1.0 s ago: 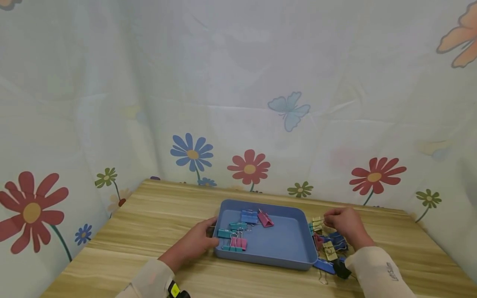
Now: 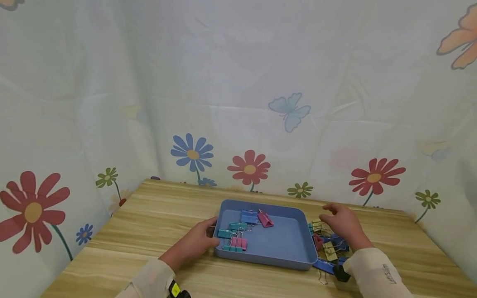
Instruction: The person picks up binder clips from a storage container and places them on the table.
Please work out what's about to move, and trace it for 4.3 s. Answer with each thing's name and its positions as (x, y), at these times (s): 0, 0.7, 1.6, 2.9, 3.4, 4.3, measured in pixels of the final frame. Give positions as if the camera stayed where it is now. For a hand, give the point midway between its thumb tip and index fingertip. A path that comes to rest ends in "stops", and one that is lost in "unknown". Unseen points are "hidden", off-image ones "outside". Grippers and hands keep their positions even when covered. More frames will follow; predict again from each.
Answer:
pink binder clip: (265, 219) (265, 219) (265, 219) (266, 222) (270, 224) (294, 216)
right hand: (322, 210) (307, 197) (275, 201) (264, 213) (271, 212) (300, 205)

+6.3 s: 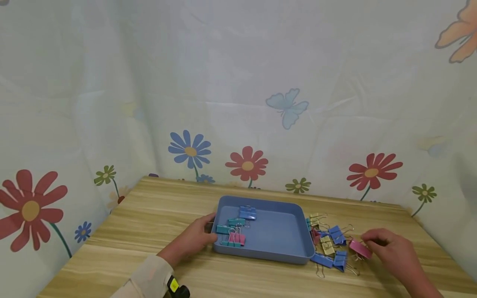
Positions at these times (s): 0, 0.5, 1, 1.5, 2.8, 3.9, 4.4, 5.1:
right hand: (362, 238) (355, 247) (355, 247) (355, 249) (314, 222) (271, 224) (255, 225) (235, 227)

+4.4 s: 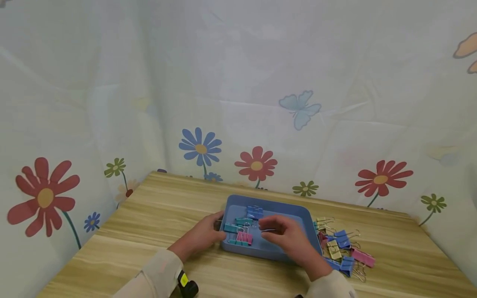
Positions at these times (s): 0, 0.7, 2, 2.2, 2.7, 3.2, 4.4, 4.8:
teal binder clip: (238, 243) (238, 242) (240, 234) (241, 234) (234, 251) (229, 267) stops
right hand: (264, 225) (243, 226) (247, 215) (247, 214) (241, 231) (234, 246) (233, 248) (240, 238)

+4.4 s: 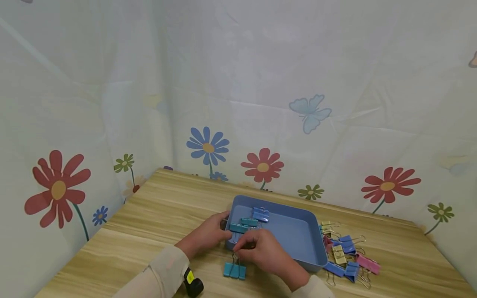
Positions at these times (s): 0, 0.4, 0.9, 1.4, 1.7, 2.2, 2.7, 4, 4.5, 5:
pink binder clip: (252, 242) (252, 242) (252, 242) (252, 242) (252, 242) (252, 242) (252, 242) (257, 235) (257, 255) (255, 269)
right hand: (239, 248) (246, 239) (251, 227) (258, 221) (260, 219) (260, 221) (254, 225) (261, 222) (261, 238) (258, 250)

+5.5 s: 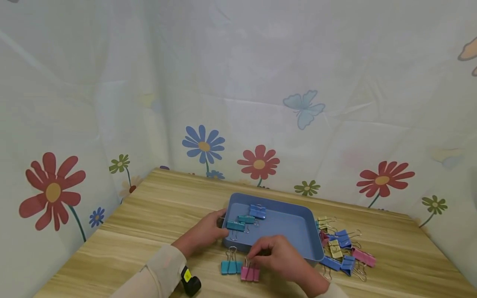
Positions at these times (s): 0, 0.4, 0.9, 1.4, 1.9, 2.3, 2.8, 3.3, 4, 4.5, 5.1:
right hand: (252, 256) (250, 257) (249, 256) (248, 254) (248, 253) (251, 249) (250, 237) (248, 227) (242, 221) (236, 219) (236, 221)

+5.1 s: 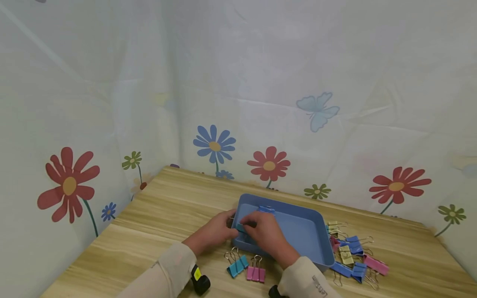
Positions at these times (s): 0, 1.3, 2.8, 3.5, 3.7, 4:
teal binder clip: (241, 228) (265, 232) (274, 267) (271, 264) stops
right hand: (246, 222) (270, 220) (279, 260) (278, 267) stops

